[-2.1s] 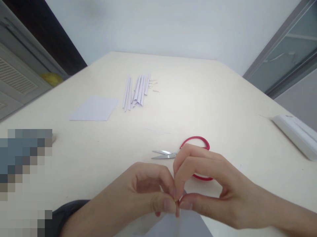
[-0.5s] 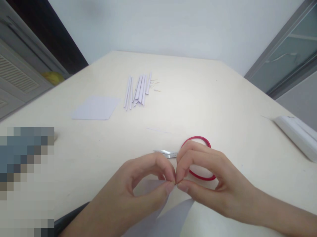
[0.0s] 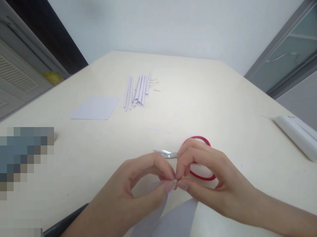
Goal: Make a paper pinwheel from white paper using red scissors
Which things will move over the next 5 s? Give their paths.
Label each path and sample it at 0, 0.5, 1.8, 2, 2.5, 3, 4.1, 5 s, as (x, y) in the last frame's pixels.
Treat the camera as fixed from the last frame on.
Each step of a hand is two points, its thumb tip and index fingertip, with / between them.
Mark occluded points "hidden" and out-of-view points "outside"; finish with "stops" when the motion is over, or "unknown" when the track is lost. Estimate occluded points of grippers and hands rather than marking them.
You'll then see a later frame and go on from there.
red-handled scissors: (183, 155) (183, 155) (188, 155) (190, 149) (184, 168) (182, 175) stops
white paper pinwheel: (167, 211) (166, 211) (148, 204) (148, 204) (154, 202) (151, 205) (149, 206) (153, 206)
left hand: (172, 182)/(172, 191) (168, 181)/(173, 189) (162, 168)/(163, 176) (161, 167)/(163, 174) (165, 170)/(166, 178) (162, 171)/(161, 177) (160, 173)/(162, 178) (167, 172)/(163, 180)
right hand: (179, 185)/(181, 186) (180, 185)/(181, 186) (193, 160)/(192, 154) (193, 157)/(195, 151) (183, 183)/(182, 168) (187, 189)/(183, 170) (190, 182)/(188, 172) (192, 182)/(188, 170)

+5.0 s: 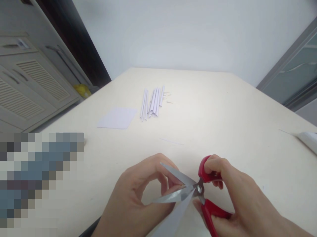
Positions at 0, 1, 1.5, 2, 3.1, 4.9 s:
red-handled scissors: (201, 191) (201, 197) (204, 202) (204, 208) stops
white paper pinwheel: (174, 221) (184, 223) (190, 226) (196, 230) hidden hidden
left hand: (186, 186)/(183, 194) (184, 191)/(181, 203) unknown
right hand: (209, 200)/(205, 186) (215, 206)/(208, 191) (205, 211)/(206, 194) (206, 211)/(204, 195) (206, 207)/(203, 194) (203, 210)/(204, 196)

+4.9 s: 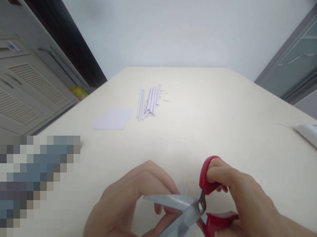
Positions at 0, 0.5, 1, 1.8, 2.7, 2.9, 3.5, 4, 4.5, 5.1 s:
red-handled scissors: (201, 206) (201, 205) (199, 201) (195, 170) (195, 177) stops
white paper pinwheel: hidden hidden (177, 228) (174, 215) (183, 219) (186, 218) (187, 221) (186, 221) (189, 224) (192, 213)
right hand: (201, 209)/(201, 195) (209, 207)/(207, 197) (215, 206)/(211, 196) (206, 174)/(198, 168) (207, 185)/(197, 176) (205, 175)/(197, 174) (196, 189)/(184, 185) (192, 188)/(188, 188) (191, 187)/(191, 193) (203, 180)/(196, 189)

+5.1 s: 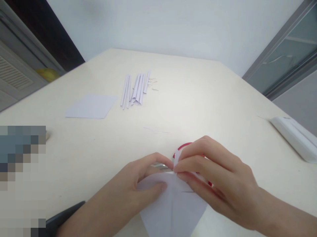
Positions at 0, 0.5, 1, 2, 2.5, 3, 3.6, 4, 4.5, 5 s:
white paper pinwheel: (173, 197) (171, 187) (169, 180) (168, 174) (166, 166) (165, 168) (169, 172) (166, 173) stops
left hand: (167, 184)/(176, 170) (172, 184)/(175, 169) (168, 170)/(170, 163) (168, 171)/(172, 161) (165, 168)/(169, 139) (167, 169)/(166, 161) (168, 172)/(155, 151) (174, 165)/(169, 145) (169, 177)/(166, 176) (159, 174)/(162, 159)
right hand: (185, 166)/(178, 175) (183, 177)/(183, 197) (177, 174)/(173, 178) (181, 169)/(176, 173) (178, 170)/(174, 173) (177, 173)/(173, 174) (178, 174)/(176, 179) (178, 176)/(175, 182) (178, 178)/(177, 184) (179, 176)/(179, 182)

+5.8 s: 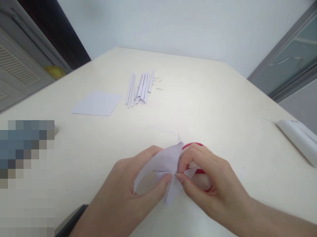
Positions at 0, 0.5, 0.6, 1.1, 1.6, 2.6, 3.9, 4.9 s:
white paper pinwheel: (171, 171) (171, 171) (171, 171) (171, 171) (170, 171) (163, 158) (161, 156) (163, 159)
left hand: (170, 172)/(172, 172) (169, 169)/(168, 173) (170, 169)/(169, 173) (169, 170)/(168, 175) (167, 168)/(165, 168) (161, 151)/(162, 143) (161, 153)/(162, 146) (163, 152)/(165, 142)
right hand: (184, 175)/(184, 179) (184, 174)/(184, 179) (184, 175)/(184, 179) (184, 176)/(185, 180) (191, 157)/(187, 145) (187, 156)/(195, 165) (186, 157)/(193, 161) (195, 158)/(195, 160)

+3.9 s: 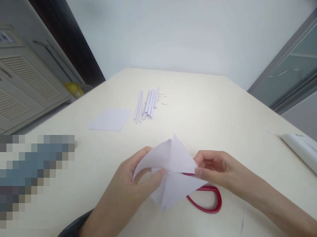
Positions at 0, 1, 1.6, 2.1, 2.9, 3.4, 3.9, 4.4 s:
white paper pinwheel: (168, 171) (169, 174) (172, 181) (176, 185) (177, 189) (176, 188) (176, 186) (173, 185)
left hand: (168, 168)/(168, 162) (170, 167)/(171, 157) (168, 176)/(168, 175) (171, 182)/(177, 175) (171, 187)/(178, 180) (173, 186)/(178, 180) (174, 185)/(176, 179) (172, 180)/(172, 175)
right hand: (191, 172)/(198, 177) (199, 174)/(199, 176) (195, 178)/(187, 191) (190, 181)/(184, 190) (189, 186)/(184, 192) (187, 184)/(183, 191) (187, 183)/(184, 188) (185, 184)/(180, 178)

